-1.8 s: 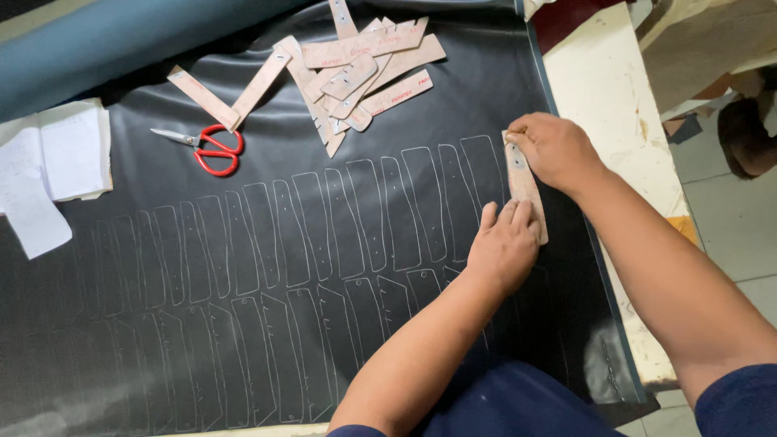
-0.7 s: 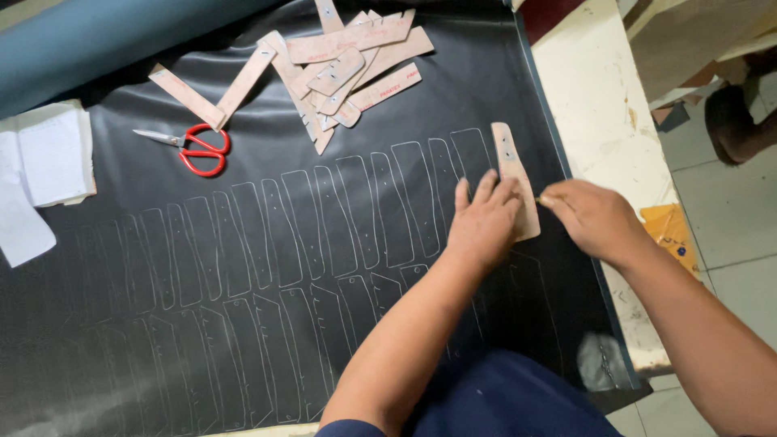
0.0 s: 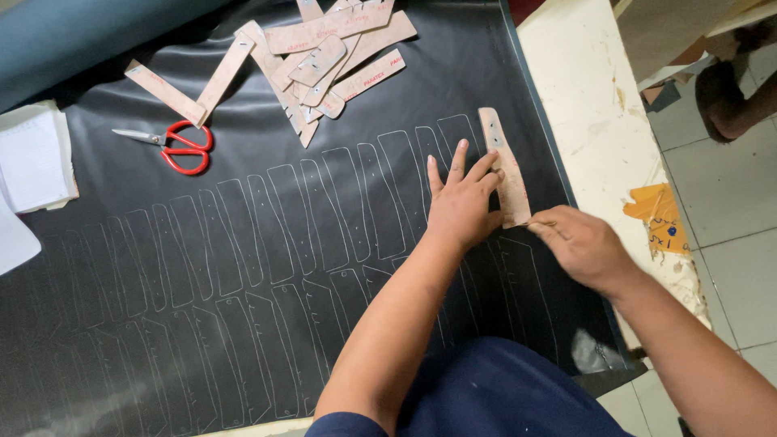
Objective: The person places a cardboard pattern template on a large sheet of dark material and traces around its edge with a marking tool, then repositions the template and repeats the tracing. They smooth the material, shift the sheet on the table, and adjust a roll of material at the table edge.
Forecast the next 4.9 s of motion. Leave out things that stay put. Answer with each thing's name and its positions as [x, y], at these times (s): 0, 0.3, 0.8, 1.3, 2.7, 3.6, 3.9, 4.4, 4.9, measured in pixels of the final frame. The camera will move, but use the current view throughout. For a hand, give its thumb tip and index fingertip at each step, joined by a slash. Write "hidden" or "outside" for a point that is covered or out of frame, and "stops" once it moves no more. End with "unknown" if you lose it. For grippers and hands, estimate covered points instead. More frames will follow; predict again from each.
tapered cardboard pattern template: [506, 168] [507, 168] [504, 165] [506, 167] [576, 210] [590, 315] [570, 306] [567, 303] [563, 297]
thin marking pen: [531, 222] [512, 228] [503, 174] [506, 137] hidden hidden hidden hidden hidden
left hand: [500, 220]/[499, 182] [494, 204]/[501, 176] [490, 194]/[495, 170] [501, 207]/[497, 172] [385, 287]/[361, 256] [392, 287]/[375, 253] [393, 289]/[376, 253] [402, 296]/[374, 253] [392, 291]/[379, 257]
right hand: [534, 228]/[533, 221] [519, 233]/[519, 224] [519, 170]/[518, 164] [516, 135]/[515, 131] [558, 241]/[599, 217] [593, 297]/[609, 281] [573, 293]/[590, 283] [566, 347]/[576, 327] [585, 321]/[599, 307]

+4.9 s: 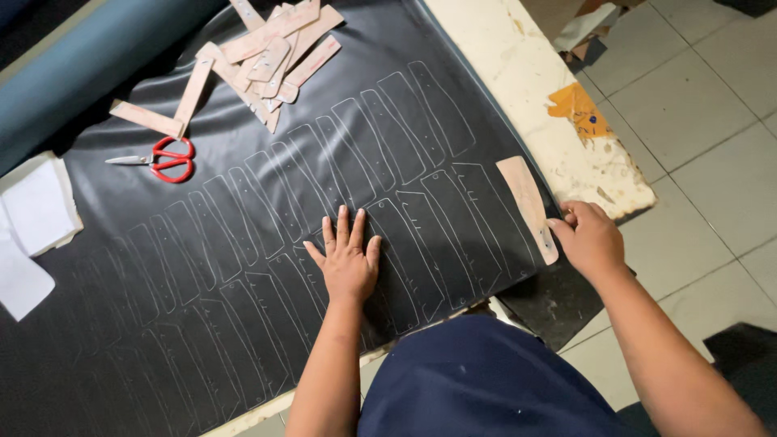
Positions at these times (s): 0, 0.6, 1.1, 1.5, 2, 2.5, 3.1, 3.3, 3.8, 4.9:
tapered cardboard pattern template: [529, 208] [462, 202] [434, 215] stops
large sheet of black material: [282, 212] [251, 204] [233, 206] stops
left hand: [376, 237]/[358, 211] [309, 207]/[287, 186] [282, 205]/[263, 180] [427, 239]/[417, 204] [428, 241]/[412, 202] [428, 242]/[412, 202] [408, 234]/[413, 204] [408, 233]/[412, 204] [414, 236]/[414, 207] [428, 253]/[414, 212]
right hand: [553, 222]/[563, 208] [520, 220]/[526, 214] [443, 232]/[438, 196] [442, 227]/[446, 188] [449, 228]/[441, 193] [445, 231]/[441, 196] [455, 225]/[440, 197] [454, 226]/[440, 198] [430, 203]/[415, 168] [452, 249]/[459, 245]

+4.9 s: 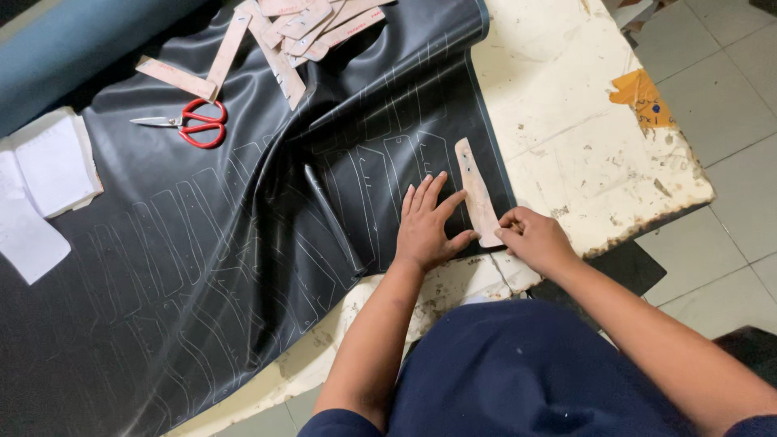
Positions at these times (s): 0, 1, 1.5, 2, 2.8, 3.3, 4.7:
left hand: [475, 236]/[463, 192] [472, 237]/[462, 194] [471, 240]/[460, 196] [470, 239]/[458, 192] [463, 225]/[458, 191] [466, 231]/[464, 197] [468, 238]/[463, 197]
right hand: [498, 233]/[503, 230] [508, 231]/[493, 210] [507, 234]/[489, 213] [510, 232]/[498, 209] [475, 249]/[492, 204] [486, 249]/[500, 213] [505, 240]/[493, 213]

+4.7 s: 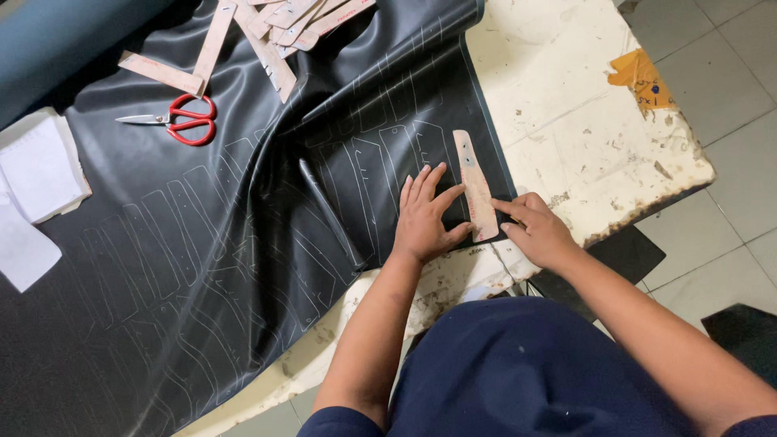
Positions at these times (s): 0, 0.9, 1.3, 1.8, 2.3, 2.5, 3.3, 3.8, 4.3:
left hand: [469, 228]/[462, 186] [470, 230]/[461, 186] [469, 230]/[456, 188] [469, 230]/[461, 187] [468, 228]/[448, 183] [467, 228]/[457, 183] [468, 229]/[458, 186] [471, 227]/[461, 184] [500, 237]/[490, 212]
right hand: [506, 229]/[493, 202] [508, 228]/[493, 203] [507, 227]/[504, 205] [501, 232]/[493, 206] [507, 228]/[502, 205] [510, 227]/[496, 206] [513, 223]/[507, 202] [502, 229]/[493, 209] [510, 200]/[499, 197]

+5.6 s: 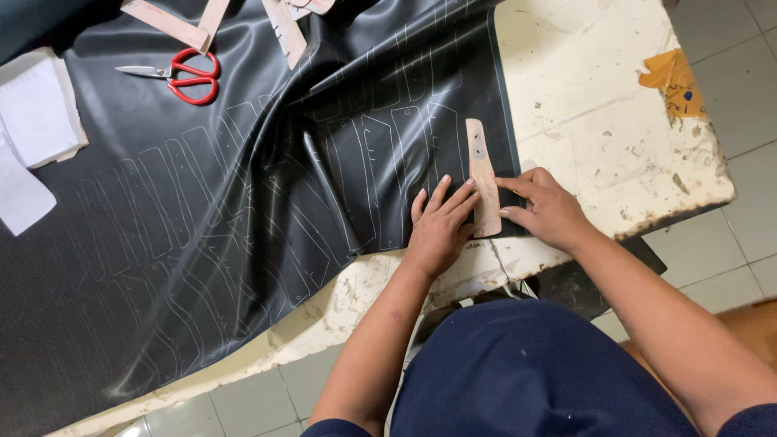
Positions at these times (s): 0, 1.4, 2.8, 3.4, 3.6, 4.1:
thin marking pen: hidden [467, 207] [481, 118] [511, 222] [510, 234] [487, 243]
left hand: [469, 230]/[476, 194] [505, 259]/[501, 257] [483, 209]/[492, 200] [478, 200]/[485, 186] [474, 213]/[485, 186] [470, 213]/[481, 190]
right hand: [501, 215]/[495, 183] [464, 211]/[470, 207] [483, 113]/[485, 114] [518, 228]/[518, 222] [520, 238]/[519, 231] [493, 248]/[492, 242]

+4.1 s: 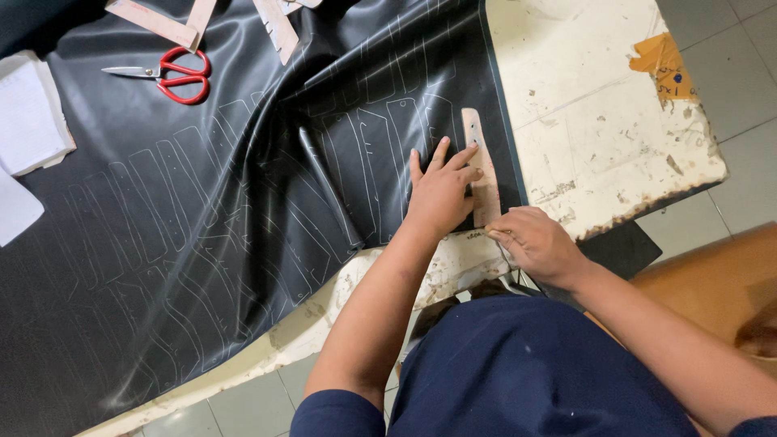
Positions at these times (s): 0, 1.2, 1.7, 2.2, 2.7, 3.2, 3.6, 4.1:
tapered cardboard pattern template: [482, 168] [481, 168] [480, 168] [524, 174] [557, 169] [626, 143] [631, 151] [520, 150]
large sheet of black material: [246, 140] [246, 140] [246, 140] [254, 157] [268, 162] [282, 164] [265, 152] [265, 152]
thin marking pen: [488, 231] [486, 134] [497, 127] hidden hidden hidden hidden hidden
left hand: [469, 202]/[479, 179] [468, 194]/[476, 182] [468, 196]/[474, 178] [432, 220]/[421, 187] [469, 259]/[449, 209] [461, 238]/[450, 208] [417, 252]/[387, 220] [418, 254]/[387, 217]
right hand: [494, 236]/[493, 230] [494, 134]/[492, 130] [502, 127]/[495, 119] [514, 208]/[551, 160] [550, 198]/[584, 178] [614, 168]/[633, 155] [626, 171]/[637, 161] [531, 173]/[528, 160]

